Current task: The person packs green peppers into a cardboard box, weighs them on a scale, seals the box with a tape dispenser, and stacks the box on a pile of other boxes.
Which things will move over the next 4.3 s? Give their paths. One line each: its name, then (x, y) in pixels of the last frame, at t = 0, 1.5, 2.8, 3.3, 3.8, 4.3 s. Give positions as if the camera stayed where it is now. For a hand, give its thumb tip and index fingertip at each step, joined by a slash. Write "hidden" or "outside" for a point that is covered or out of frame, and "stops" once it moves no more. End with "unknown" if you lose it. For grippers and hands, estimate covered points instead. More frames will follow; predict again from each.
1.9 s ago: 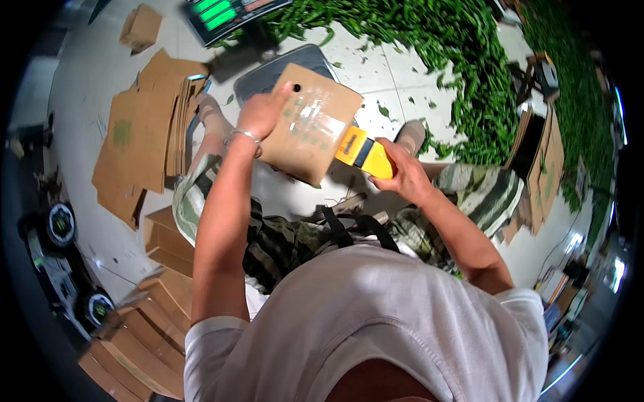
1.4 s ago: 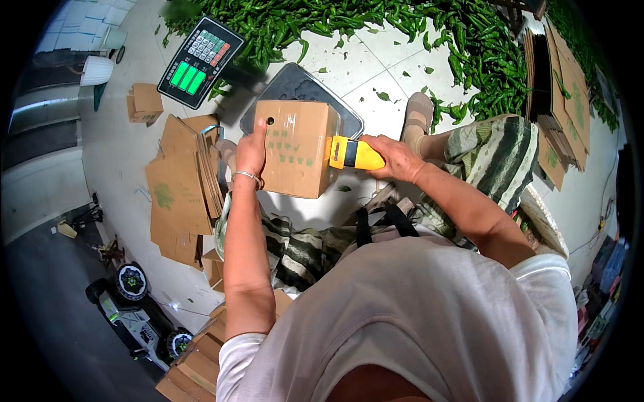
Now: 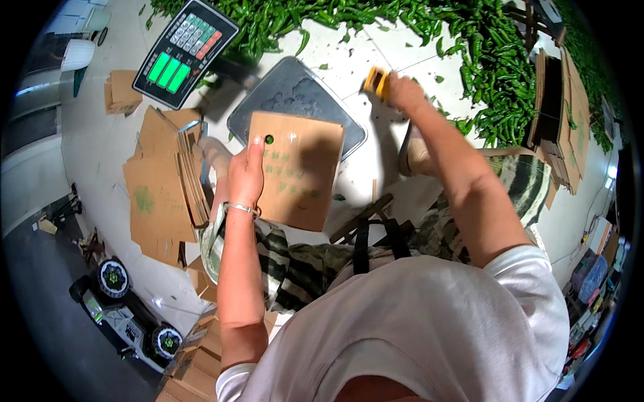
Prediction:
taped cardboard box with a round hole: (294, 169) (319, 204) outside outside outside outside
yellow tape dispenser: (379, 83) (380, 52) stops
left hand: (261, 137)/(262, 153) (286, 214)/(314, 193) outside outside (211, 351)/(202, 364) (186, 226)/(191, 223)
right hand: (390, 99)/(395, 83) (341, 141)/(328, 152) (181, 372)/(168, 356) (199, 276)/(189, 251) (291, 81)/(287, 53) (421, 78)/(420, 55)

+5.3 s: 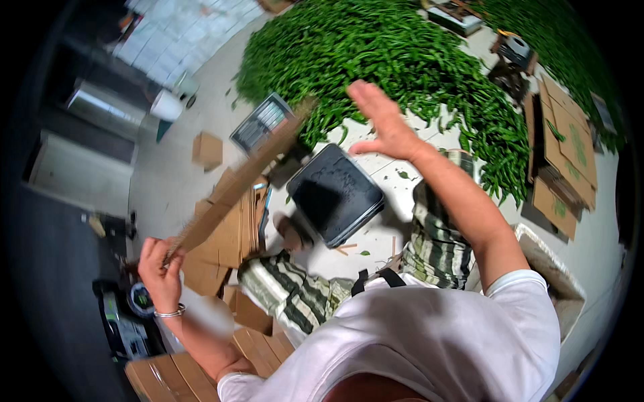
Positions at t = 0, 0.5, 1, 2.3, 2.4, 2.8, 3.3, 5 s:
folding cardboard box with green print: (240, 181) (343, 200) (297, 192) (346, 206) (348, 203) (346, 204) stops
left hand: (182, 250)/(175, 243) (262, 158)/(243, 153) (265, 159)/(239, 156) (290, 152)/(266, 141) (292, 150)/(268, 137) (293, 152)/(270, 137) (290, 152)/(270, 138) (284, 158)/(262, 145)
right hand: (354, 153)/(352, 92) (359, 204)/(361, 197) (321, 199)/(331, 193) (419, 109)/(433, 91) (406, 115)/(414, 95) (374, 115)/(384, 88) (401, 90)/(408, 67) (454, 85)/(457, 79)

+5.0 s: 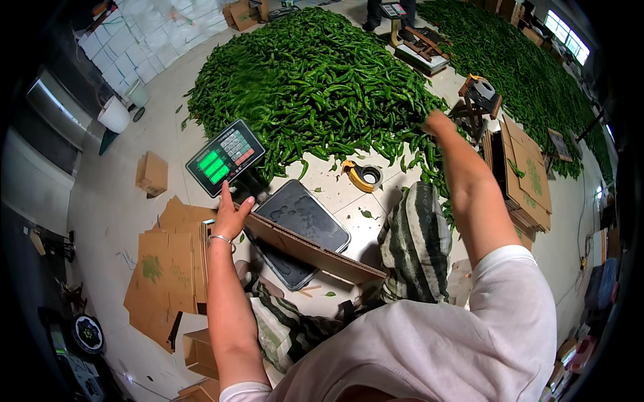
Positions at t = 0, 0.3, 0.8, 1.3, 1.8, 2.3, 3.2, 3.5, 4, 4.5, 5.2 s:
folding cardboard box with green print: (312, 251) (318, 244) (309, 246) (308, 240) (314, 235) (318, 239) (311, 232) (312, 232) (315, 231) (323, 235) (322, 234)
left hand: (251, 200)/(224, 181) (258, 192)/(228, 176) (247, 198)/(220, 187) (249, 194)/(223, 183) (260, 192)/(232, 177) (262, 191)/(233, 177) (265, 197)/(238, 176) (264, 197)/(236, 176) (267, 196)/(239, 174) (274, 195)/(245, 173) (260, 193)/(235, 176)
right hand: (427, 129)/(429, 122) (381, 168)/(388, 155) (299, 252)/(299, 224) (320, 246)/(330, 234) (331, 251)/(350, 238) (330, 193)/(334, 159) (295, 60)/(291, 41) (300, 51)/(297, 33) (313, 44)/(316, 25) (292, 56)/(300, 43) (330, 244)/(322, 205)

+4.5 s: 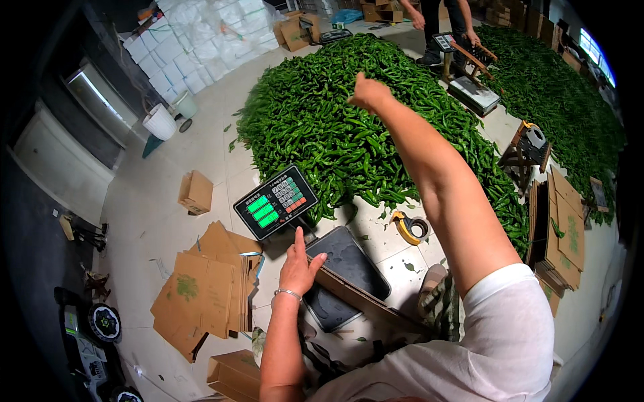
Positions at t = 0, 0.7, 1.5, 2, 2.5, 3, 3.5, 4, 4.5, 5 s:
folding cardboard box with green print: (367, 299) (366, 298) (365, 291) (347, 278) (346, 274) (350, 271) (339, 278) (338, 274) (339, 279) (335, 275)
left hand: (325, 256)/(297, 229) (310, 250)/(285, 228) (295, 249)/(276, 229) (275, 248)/(255, 230) (283, 254)/(262, 233) (289, 272)/(276, 238) (286, 279)/(268, 246) (301, 266)/(283, 236) (314, 282)/(291, 260) (328, 288)/(314, 289)
right hand: (352, 104)/(361, 88) (374, 312)/(370, 269) (386, 296)/(390, 287) (398, 285)/(396, 283) (395, 275)/(397, 275) (391, 253)/(396, 255) (387, 256)/(391, 258) (355, 269)/(370, 265) (366, 291)/(384, 277) (374, 304)/(372, 275)

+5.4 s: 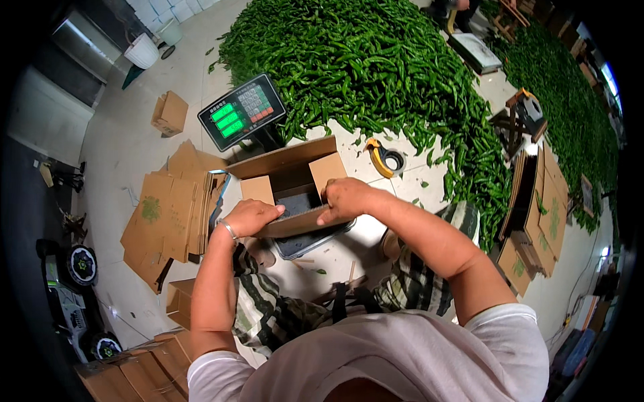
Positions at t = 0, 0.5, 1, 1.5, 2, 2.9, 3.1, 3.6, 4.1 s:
folding cardboard box with green print: (292, 191) (303, 190) (305, 198) (307, 204) (308, 200) (321, 194) stops
handful of green peppers: hidden hidden hidden hidden hidden hidden hidden (414, 91) (436, 115)
left hand: (285, 213)/(276, 221) (281, 153)/(265, 128) (295, 197)/(268, 164) (307, 218)/(279, 191) (293, 191)/(279, 172) (292, 201)/(277, 185) (293, 198)/(277, 182) stops
right hand: (323, 224)/(331, 204) (313, 211)/(316, 177) (316, 195)/(358, 153) (320, 196)/(355, 159) (396, 156)/(399, 138) (389, 97)/(397, 78) (381, 98)/(393, 81) (414, 99)/(414, 94) (444, 125)/(436, 114)

